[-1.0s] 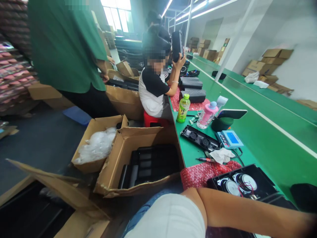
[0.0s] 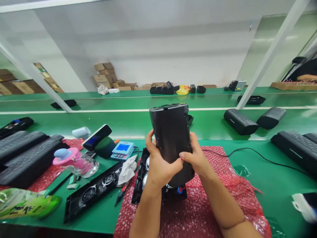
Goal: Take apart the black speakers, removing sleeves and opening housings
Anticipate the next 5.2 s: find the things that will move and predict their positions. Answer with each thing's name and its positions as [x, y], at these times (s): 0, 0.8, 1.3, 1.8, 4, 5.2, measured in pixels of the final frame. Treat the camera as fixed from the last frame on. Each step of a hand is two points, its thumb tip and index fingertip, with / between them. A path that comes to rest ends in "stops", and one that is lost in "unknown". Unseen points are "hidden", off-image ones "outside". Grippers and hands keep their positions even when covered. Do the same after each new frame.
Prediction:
black speaker shell: [172, 142] [173, 131] [196, 122] hidden hidden hidden
left hand: [181, 157]/[154, 131] [183, 157]/[154, 133] [178, 160]/[158, 133] [155, 154]/[142, 139] outside unknown
right hand: [178, 153]/[182, 135] [183, 147]/[180, 133] [203, 116]/[196, 118] unknown

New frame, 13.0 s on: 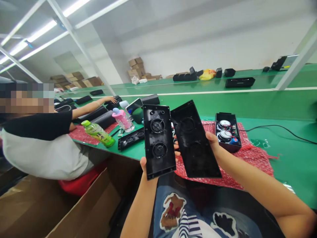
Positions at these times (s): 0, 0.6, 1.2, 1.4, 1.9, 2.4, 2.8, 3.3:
black curved speaker cover: [158, 140] [163, 113] [147, 115] [143, 117] [141, 123] [134, 129] [135, 131] [134, 135]
black curved speaker cover: [194, 140] [200, 124] [185, 132] stops
left hand: [143, 157]/[171, 142] [169, 124]/[157, 113] [154, 128]/[144, 116] [141, 130]/[149, 123] [125, 139]/[151, 129] [122, 147]/[145, 135] [123, 148]/[144, 134] [121, 151]/[144, 137]
right hand: [206, 133]/[179, 138] [184, 119]/[194, 108] [179, 124]/[186, 114] [179, 124]/[186, 113] [177, 123]/[182, 115] [179, 123]/[184, 117] stops

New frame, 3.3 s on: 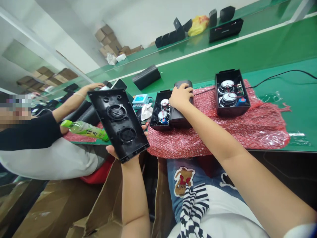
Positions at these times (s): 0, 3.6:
black curved speaker cover: [119, 124] [163, 109]
left hand: [107, 147]/[134, 123] [171, 98]/[158, 88]
right hand: [173, 97]/[180, 88] [161, 221]/[153, 207]

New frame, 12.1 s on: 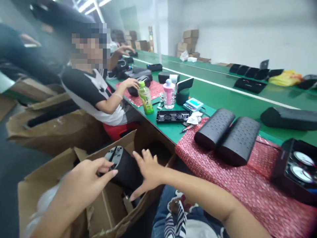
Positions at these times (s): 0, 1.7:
black curved speaker cover: [121, 173] [256, 180]
black curved speaker cover: [130, 167] outside
left hand: [114, 171]/[112, 168] [250, 160]/[267, 177]
right hand: [135, 206]/[135, 153] outside

